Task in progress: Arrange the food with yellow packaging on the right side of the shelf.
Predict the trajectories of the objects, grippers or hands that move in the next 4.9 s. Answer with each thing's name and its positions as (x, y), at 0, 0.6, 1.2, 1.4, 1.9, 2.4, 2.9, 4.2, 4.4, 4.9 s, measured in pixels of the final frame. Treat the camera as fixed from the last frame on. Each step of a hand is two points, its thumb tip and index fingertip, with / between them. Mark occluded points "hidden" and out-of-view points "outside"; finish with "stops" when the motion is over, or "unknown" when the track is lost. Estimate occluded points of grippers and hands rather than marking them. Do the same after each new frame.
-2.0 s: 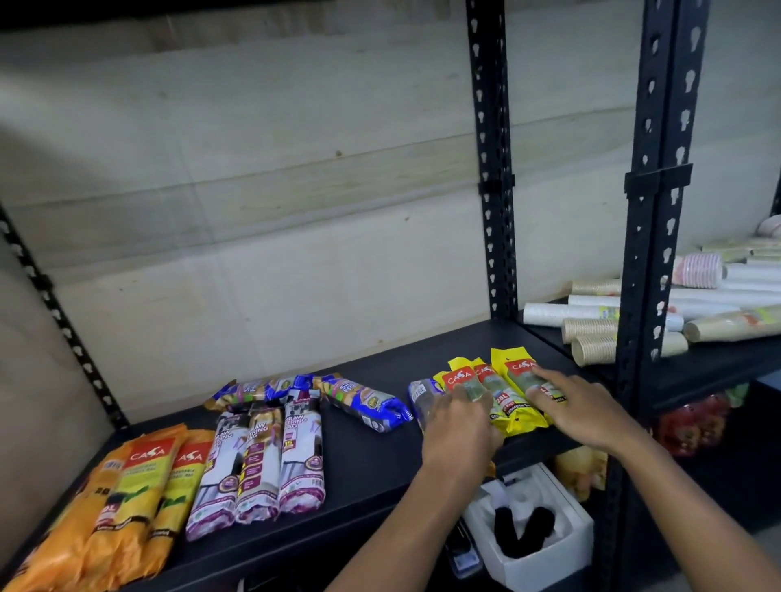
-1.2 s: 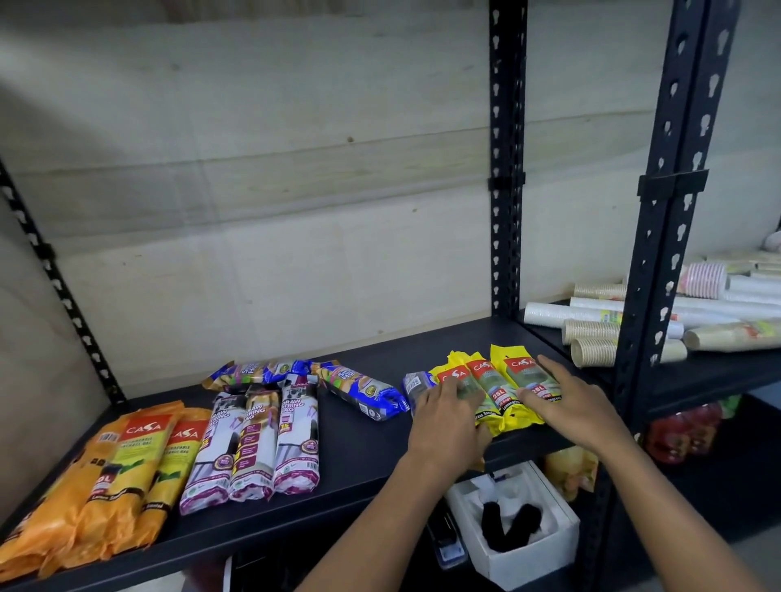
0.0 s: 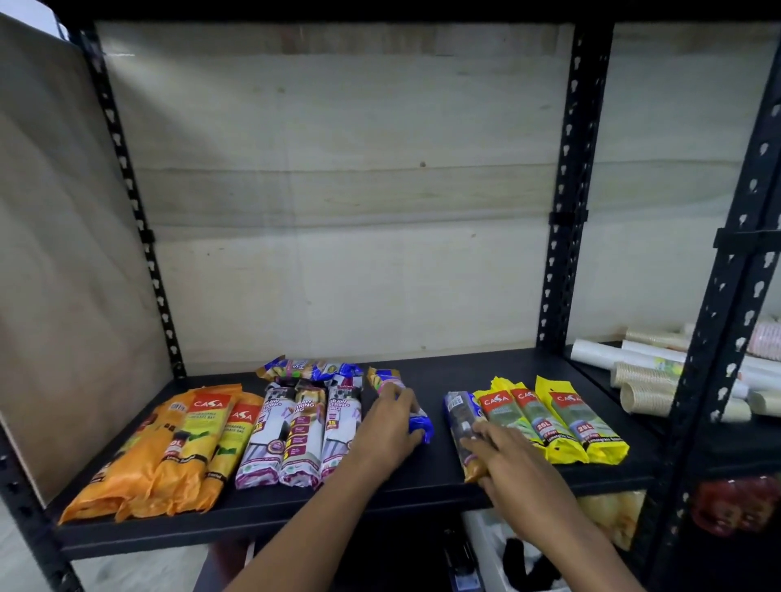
blue and gold packet: (398, 400) (401, 429) (402, 430) (401, 432) (399, 424) (399, 424) (411, 423) (418, 417) (418, 409) (420, 421)
blue and gold packet: (465, 430) (435, 422) (429, 418) (429, 417) (421, 400) (419, 395) (435, 400) (450, 403) (450, 398) (461, 407)
blue and gold packet: (310, 371) (310, 371) (310, 371) (310, 371) (306, 369) (308, 371) (341, 355) (383, 428) (382, 412) (382, 432)
left hand: (419, 431)/(416, 410) (414, 461)/(411, 438) (419, 471)/(423, 424) (405, 427)/(404, 393) (324, 373)/(335, 349) (323, 376)/(340, 348) (332, 370)/(362, 345) (396, 485)/(413, 439) (433, 468)/(441, 430) (532, 454)/(517, 405)
right hand: (482, 472)/(458, 432) (452, 468)/(429, 436) (441, 455)/(424, 432) (429, 453)/(423, 438) (419, 452)/(420, 433) (391, 473)/(407, 411) (412, 455)/(418, 416) (419, 452)/(423, 417) (435, 440)/(432, 404) (577, 416)/(574, 388)

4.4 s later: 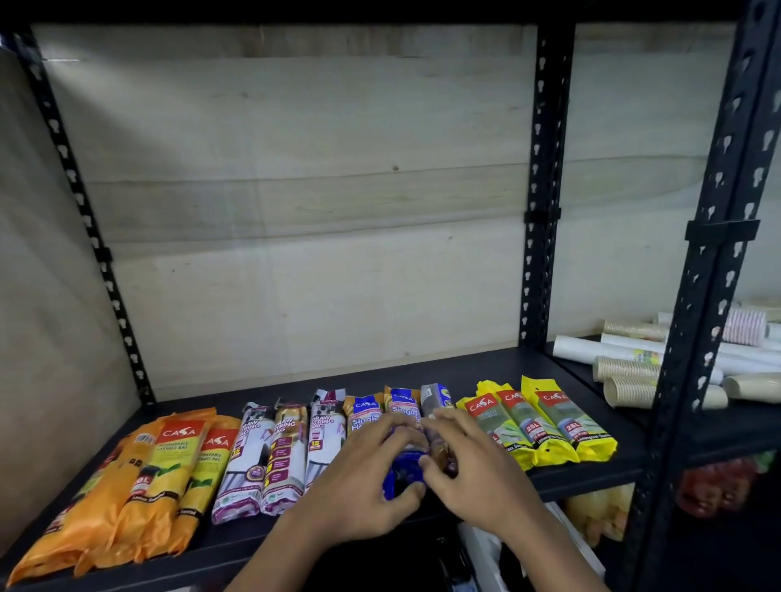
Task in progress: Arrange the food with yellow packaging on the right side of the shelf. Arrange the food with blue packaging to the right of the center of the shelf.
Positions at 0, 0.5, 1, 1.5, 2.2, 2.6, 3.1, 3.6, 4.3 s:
yellow CASA packet: (567, 419) (561, 413) (543, 406) (544, 410) (544, 411) (556, 421) stops
blue and gold packet: (405, 421) (408, 434) (408, 434) (408, 434) (408, 434) (410, 425) (407, 435) stops
blue and gold packet: (438, 409) (450, 418) (450, 418) (450, 418) (450, 418) (450, 418) (441, 426) (447, 456) (441, 414)
blue and gold packet: (369, 427) (369, 448) (369, 448) (369, 448) (369, 448) (368, 428) stops
left hand: (425, 485)/(431, 443) (524, 460)/(506, 409) (517, 467)/(520, 424) (520, 472)/(525, 425) (520, 479)/(520, 431) (460, 477)/(443, 419) (425, 492)/(424, 433) (414, 509)/(421, 435) (410, 506)/(420, 434)
right hand: (425, 454)/(420, 416) (566, 416)/(561, 387) (539, 427)/(523, 408) (537, 429)/(522, 409) (534, 430)/(521, 413) (485, 443)/(476, 401) (453, 510)/(430, 438) (471, 498)/(450, 478) (428, 364)/(424, 364)

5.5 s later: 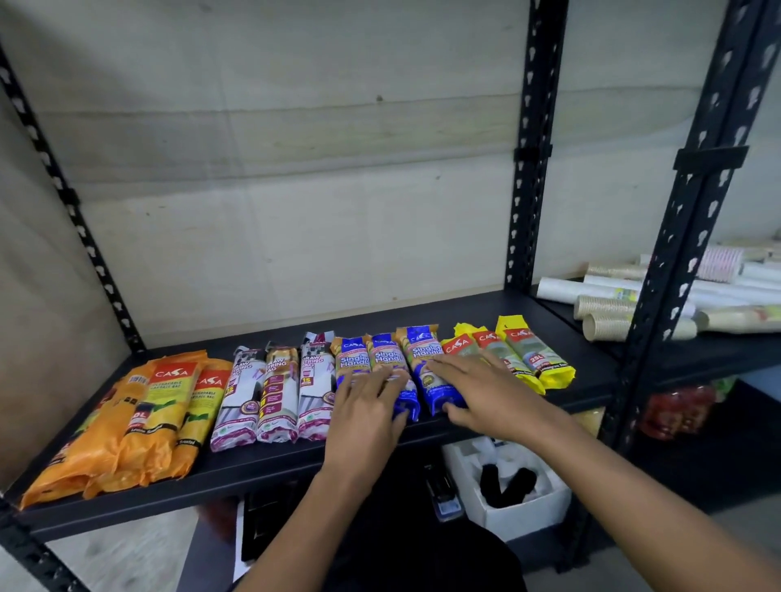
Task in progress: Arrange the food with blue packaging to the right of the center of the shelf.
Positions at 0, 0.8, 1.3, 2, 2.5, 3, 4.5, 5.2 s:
blue and gold packet: (430, 367) (425, 359) (427, 357) (432, 372) (432, 372) (432, 372) (432, 372) (422, 345)
blue and gold packet: (353, 366) (356, 369) (360, 379) (355, 371) (355, 371) (355, 371) (355, 371) (354, 388)
white and purple packet: (278, 393) (278, 393) (278, 393) (277, 391) (275, 400) (277, 396) (269, 404) (253, 417)
left hand: (404, 417)/(404, 378) (395, 433)/(382, 360) (373, 424)/(368, 371) (288, 450)/(291, 401) (277, 465)/(278, 444) (274, 437)/(285, 413) (280, 473)/(271, 417) (365, 435)/(353, 371)
right hand: (443, 404)/(428, 357) (410, 431)/(404, 356) (389, 423)/(377, 369) (314, 429)/(299, 392) (322, 426)/(308, 403) (327, 432)/(308, 405) (318, 434)/(293, 396) (378, 411)/(370, 343)

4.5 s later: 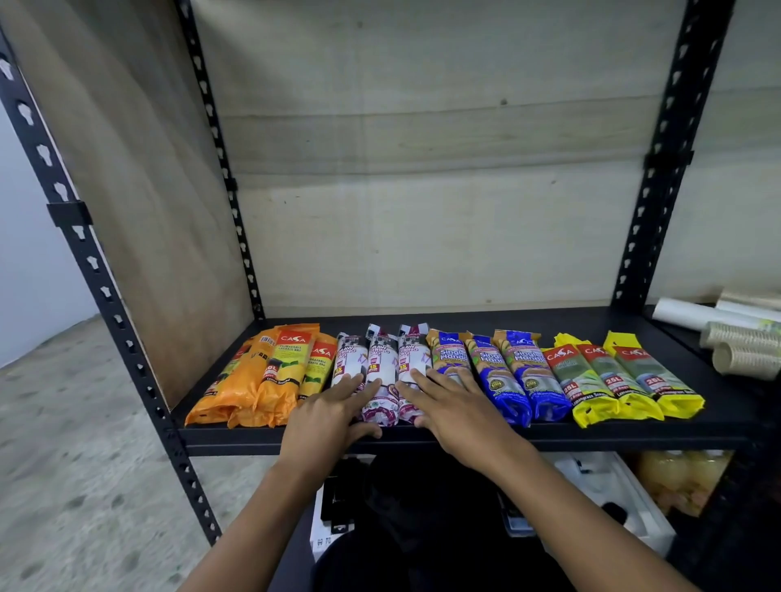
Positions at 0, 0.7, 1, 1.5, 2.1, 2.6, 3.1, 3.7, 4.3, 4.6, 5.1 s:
blue and gold packet: (532, 375) (526, 347) (525, 370) (524, 370) (524, 356) (530, 375) stops
blue and gold packet: (451, 361) (455, 377) (451, 357) (452, 358) (461, 373) (451, 370) stops
white and purple packet: (382, 376) (374, 391) stops
orange CASA packet: (239, 377) (239, 377) (239, 377) (239, 377) (239, 377) (239, 377) (249, 368) (248, 362) (349, 354) (362, 364) (353, 363)
orange CASA packet: (284, 372) (284, 372) (284, 372) (284, 372) (284, 372) (284, 372) (281, 365) (286, 357) (390, 340) (402, 352) (400, 345)
left hand: (380, 441)/(375, 390) (467, 421)/(459, 359) (501, 428)/(518, 359) (502, 420)/(509, 368) (480, 411)/(475, 363) (327, 391)/(324, 374) (251, 421)/(253, 357) (233, 389)/(250, 364) (335, 399)/(356, 359) (355, 407)/(371, 371) (336, 417)/(348, 359)
right hand: (417, 414)/(398, 374) (484, 399)/(482, 334) (536, 438)/(522, 357) (539, 412)/(520, 361) (519, 392)/(491, 349) (374, 383)/(366, 363) (254, 419)/(266, 351) (270, 384)/(272, 360) (379, 370)/(381, 348) (390, 384)/(390, 362) (368, 397)/(355, 345)

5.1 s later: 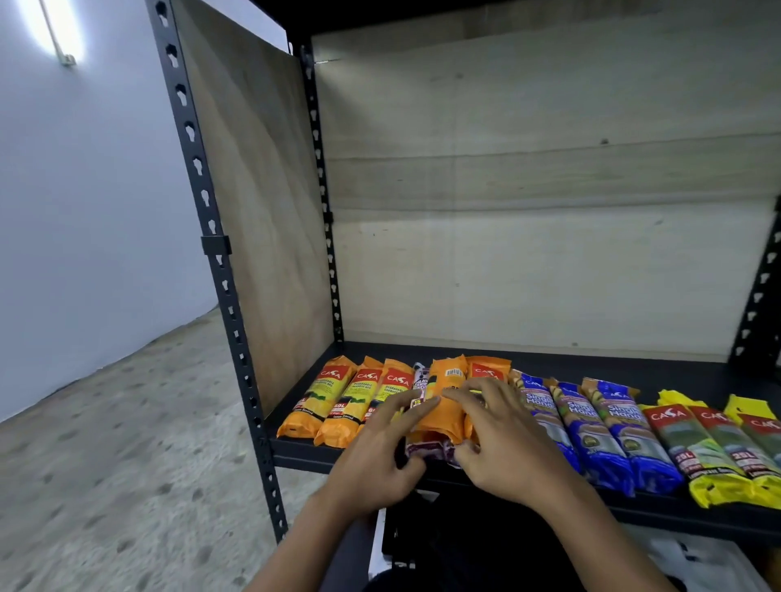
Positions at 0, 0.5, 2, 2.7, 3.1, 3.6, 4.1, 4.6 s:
orange CASA packet: (443, 400) (435, 402) (435, 402) (435, 402) (435, 402) (448, 401) (447, 399) (399, 363)
orange CASA packet: (486, 386) (485, 402) (485, 402) (485, 402) (487, 379) (485, 392) (485, 394) (451, 376)
orange CASA packet: (389, 391) (386, 390) (393, 395) (396, 382) (394, 404) (405, 382) stops
orange CASA packet: (351, 403) (356, 393) (352, 395) (351, 380) (359, 420) stops
left hand: (420, 452)/(436, 394) (347, 446)/(356, 401) (330, 451)/(324, 414) (339, 444)/(330, 401) (416, 458)/(406, 403) (441, 447)/(440, 422) (444, 438)/(439, 409) (385, 345)/(387, 330)
right hand: (455, 437)/(443, 381) (366, 450)/(365, 405) (350, 437)/(350, 413) (341, 405)/(340, 393) (437, 379)/(431, 358) (466, 431)/(467, 392) (476, 431)/(469, 397) (455, 413)/(447, 382)

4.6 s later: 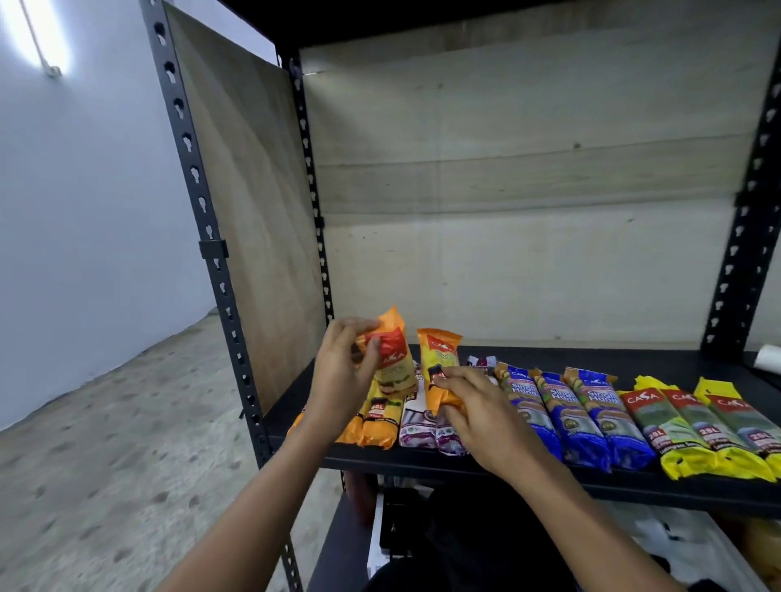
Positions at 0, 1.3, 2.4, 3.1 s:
orange CASA packet: (389, 354) (335, 395) (329, 389) (330, 386)
orange CASA packet: (439, 367) (371, 386) stops
left hand: (377, 339)/(377, 325) (341, 353)/(334, 345) (337, 432)/(330, 373) (344, 421)/(333, 374)
right hand: (444, 401)/(435, 372) (350, 421)/(352, 383) (351, 422)/(355, 376) (346, 426)/(357, 375)

